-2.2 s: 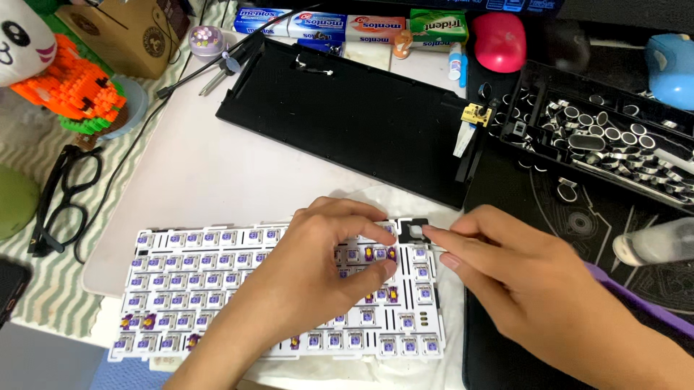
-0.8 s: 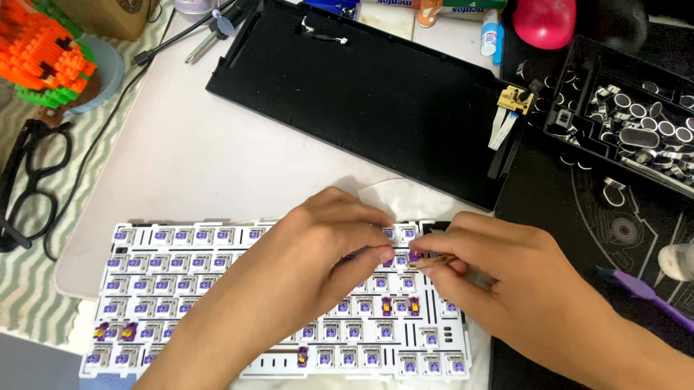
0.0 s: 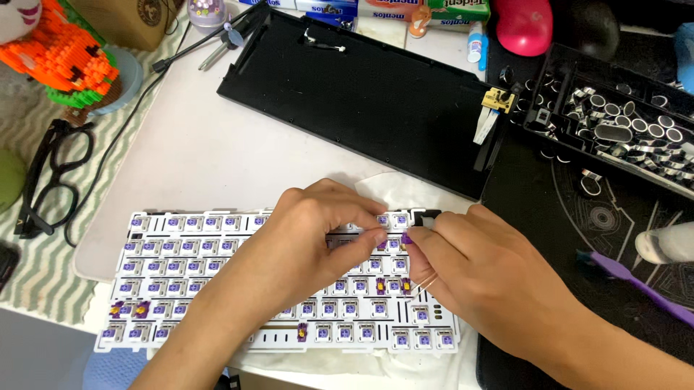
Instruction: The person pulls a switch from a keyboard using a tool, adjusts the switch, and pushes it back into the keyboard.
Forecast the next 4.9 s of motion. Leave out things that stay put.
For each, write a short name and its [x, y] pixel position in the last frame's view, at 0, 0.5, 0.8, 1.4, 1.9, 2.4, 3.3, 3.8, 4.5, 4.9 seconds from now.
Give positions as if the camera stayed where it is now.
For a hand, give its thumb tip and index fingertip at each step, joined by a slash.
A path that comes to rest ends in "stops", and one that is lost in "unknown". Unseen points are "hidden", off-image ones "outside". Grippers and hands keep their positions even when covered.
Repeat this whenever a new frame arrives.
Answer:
metal tweezers: [427, 282] [450, 249] [442, 231] [447, 230] [439, 240] [457, 250] [444, 259] [434, 261] [410, 251] [416, 262]
right hand: [407, 248]/[417, 235] [409, 251]/[419, 257] [407, 256]/[421, 257] [425, 242]/[408, 231] [413, 253]/[403, 242] [423, 267]/[413, 241] [432, 270]/[417, 240] [421, 264]/[411, 245] [420, 262]/[438, 264] [418, 270]/[413, 253]

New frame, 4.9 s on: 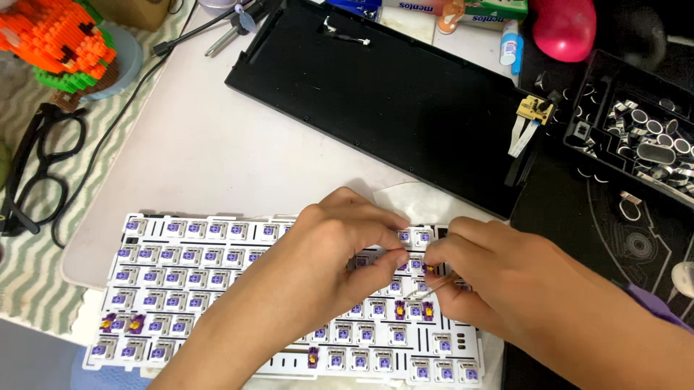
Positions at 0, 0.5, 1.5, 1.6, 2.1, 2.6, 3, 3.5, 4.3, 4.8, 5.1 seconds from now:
metal tweezers: [436, 286] [450, 295] [455, 252] [461, 247] [461, 259] [455, 262] [455, 261] [465, 268] [489, 266] [498, 270] [496, 272]
left hand: [405, 263]/[403, 260] [407, 273]/[406, 264] [407, 267]/[403, 263] [405, 267]/[408, 259] [407, 269]/[409, 261] [408, 269]/[410, 259] [408, 268]/[410, 261] [416, 270]/[411, 264] [424, 285]/[442, 268] [427, 289]/[438, 251] [451, 287]/[447, 249]
right hand: [438, 296]/[434, 276] [437, 286]/[434, 267] [435, 288]/[432, 247] [447, 296]/[442, 239] [474, 281]/[458, 254] [474, 281]/[457, 258] [473, 275]/[462, 263] [460, 287]/[454, 258] [478, 277]/[468, 254] [479, 279]/[471, 253] [478, 282]/[467, 257]

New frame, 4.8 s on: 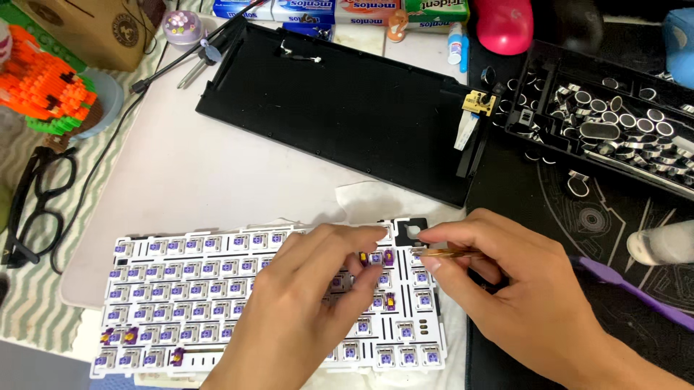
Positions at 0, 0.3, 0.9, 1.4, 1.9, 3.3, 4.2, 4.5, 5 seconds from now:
metal tweezers: [445, 252] [443, 254] [432, 246] [418, 243] [412, 246] [413, 251] [413, 248] [415, 248] [418, 252]
left hand: [379, 276]/[383, 240] [396, 271]/[388, 237] [385, 265]/[364, 220] [386, 260]/[356, 221] [390, 267]/[369, 223] [391, 267]/[359, 208] [391, 270]/[357, 205] [387, 273]/[355, 207] [388, 266]/[355, 207]
right hand: [429, 263]/[419, 240] [428, 266]/[416, 243] [434, 258]/[417, 244] [422, 255]/[407, 245] [422, 257]/[405, 248] [421, 267]/[419, 253] [427, 259]/[407, 248] stops

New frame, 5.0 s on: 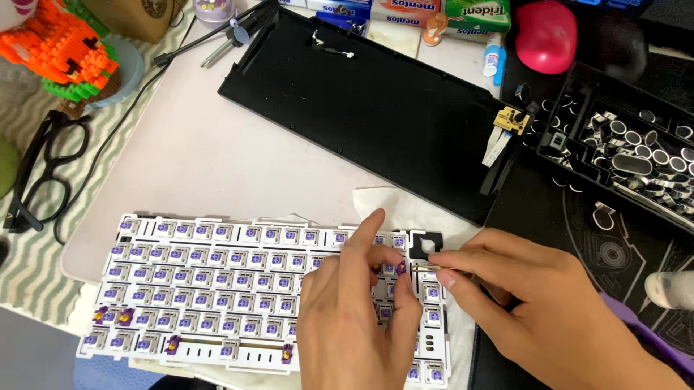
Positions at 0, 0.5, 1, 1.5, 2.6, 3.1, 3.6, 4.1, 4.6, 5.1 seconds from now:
metal tweezers: [436, 270] hidden hidden hidden [433, 262] [428, 262] [428, 258] [425, 260] [430, 256] [434, 263]
left hand: [405, 281]/[379, 216] [408, 288]/[379, 217] [408, 289]/[377, 213] [406, 283]/[375, 218] [407, 282]/[375, 213] [409, 283]/[375, 211] [409, 282]/[374, 209] [407, 285]/[373, 207] [405, 284]/[374, 206] [404, 278]/[365, 205]
right hand: [447, 282]/[429, 267] [425, 309]/[410, 282] [425, 308]/[405, 291] [401, 379]/[401, 284] [451, 268]/[432, 262] [443, 267]/[425, 264] [449, 257]/[430, 263] [448, 264]/[429, 252] [459, 262]/[436, 255] [456, 269]/[436, 261]

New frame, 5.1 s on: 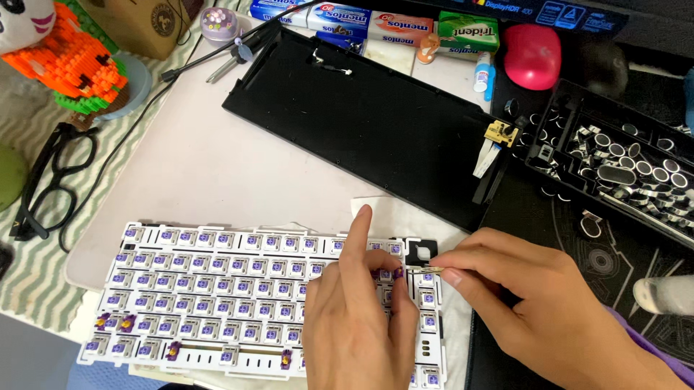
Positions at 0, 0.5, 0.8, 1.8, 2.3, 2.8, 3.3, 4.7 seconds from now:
metal tweezers: [429, 270] [421, 268] [419, 268] [417, 262] [415, 264] [416, 261] [425, 250] [410, 281]
left hand: [400, 285]/[363, 213] [401, 290]/[364, 212] [404, 294]/[363, 209] [401, 294]/[364, 210] [400, 293]/[368, 210] [402, 292]/[365, 210] [401, 286]/[367, 210] [391, 281]/[398, 237]
right hand: [450, 275]/[431, 268] [446, 274]/[425, 262] [442, 274]/[428, 270] [446, 258]/[434, 275] [456, 253]/[450, 282] [435, 244]/[438, 274] [452, 249]/[426, 249] [446, 323]/[426, 283]

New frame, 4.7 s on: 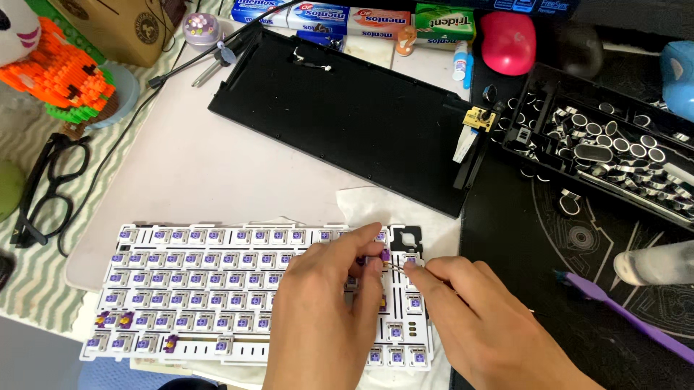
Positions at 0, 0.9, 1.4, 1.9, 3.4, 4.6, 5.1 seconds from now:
left hand: [374, 265]/[380, 223] [375, 270]/[385, 225] [376, 269]/[392, 253] [372, 268]/[390, 247] [371, 269]/[385, 259] [374, 260]/[386, 249] [384, 261]/[387, 250]
right hand: [433, 304]/[412, 267] [431, 304]/[411, 266] [417, 323]/[407, 264] [418, 325]/[405, 269] [412, 376]/[399, 288] [418, 312]/[396, 281] [414, 313]/[398, 281]

